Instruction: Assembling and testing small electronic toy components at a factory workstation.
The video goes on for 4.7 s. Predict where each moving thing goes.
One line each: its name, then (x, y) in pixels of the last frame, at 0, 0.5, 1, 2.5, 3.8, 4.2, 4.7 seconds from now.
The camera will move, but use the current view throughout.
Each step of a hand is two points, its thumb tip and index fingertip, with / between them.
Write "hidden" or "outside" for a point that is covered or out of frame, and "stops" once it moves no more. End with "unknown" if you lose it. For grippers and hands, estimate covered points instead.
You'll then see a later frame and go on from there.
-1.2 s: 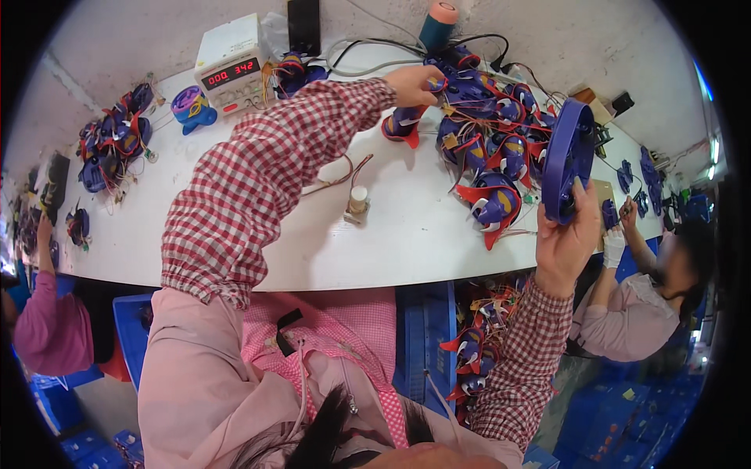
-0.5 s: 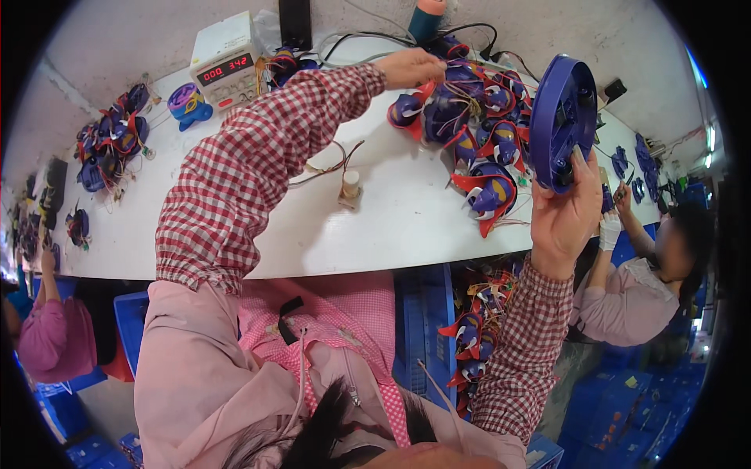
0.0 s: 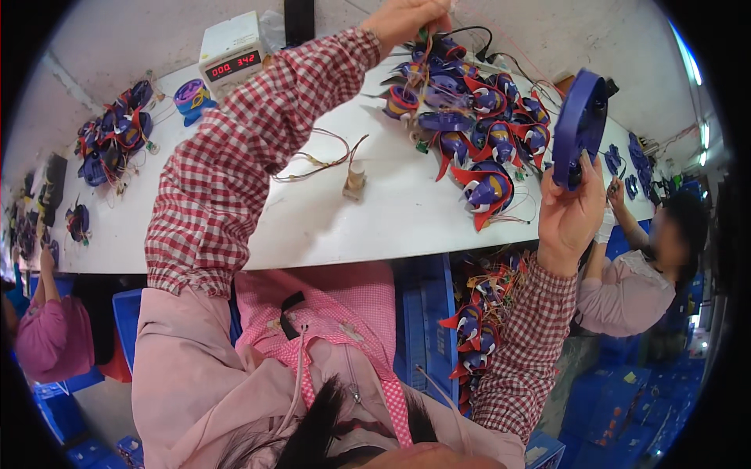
round blue plastic toy base: (580, 129) (625, 94) (457, 153) (339, 178) (349, 170) stops
purple toy head with red cape and wiring: (401, 102) (375, 85) (243, 142) (210, 136) (217, 133) (231, 134) (253, 134)
beige test plug with wire leads: (354, 183) (354, 183) (354, 183) (341, 159) (357, 167) stops
left hand: (450, 9)/(450, 30) outside/(400, 13) (305, 72)/(287, 67) (327, 173)/(324, 167) (209, 121)/(186, 113) (231, 127)/(204, 112) (234, 142)/(215, 121)
right hand: (590, 158)/(583, 147) (637, 143)/(615, 123) (479, 159)/(469, 152) (353, 170)/(357, 160) (335, 201)/(334, 189) (267, 176)/(269, 160) (260, 177)/(263, 160)

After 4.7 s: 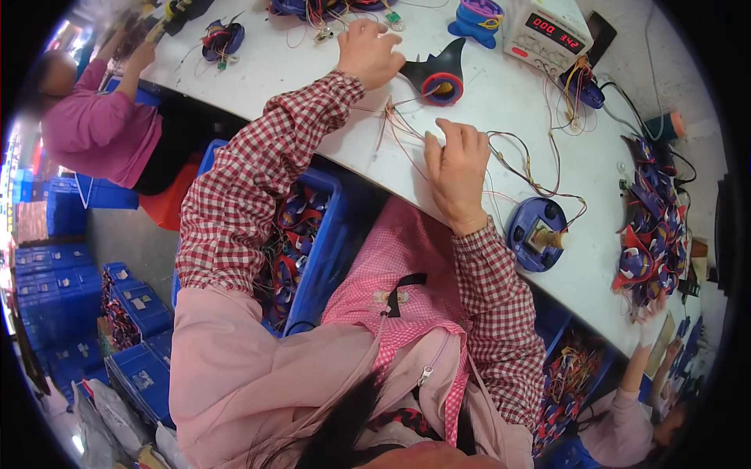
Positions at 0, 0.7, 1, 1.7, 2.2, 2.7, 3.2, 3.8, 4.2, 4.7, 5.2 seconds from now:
purple toy head with red cape and wiring: (438, 77) (460, 82) (443, 72) (428, 87) stops
left hand: (408, 71)/(395, 32) (468, 118)/(475, 73) (451, 102)/(452, 64) (403, 98)/(405, 77) (371, 153)/(376, 133) (356, 148)/(356, 132) (340, 158)/(345, 137) (441, 166)/(446, 159) (440, 171)/(445, 164) (366, 139)/(373, 112) (393, 137)/(403, 126)
right hand: (421, 140)/(438, 121) (391, 133)/(393, 123) (414, 147)/(421, 139) (423, 146)/(428, 131) (469, 149)/(471, 131) (493, 166)/(497, 161) (484, 163)/(490, 161) (473, 159)/(463, 159) (447, 176)/(442, 176) (472, 163)/(480, 149) (368, 207)/(386, 176)

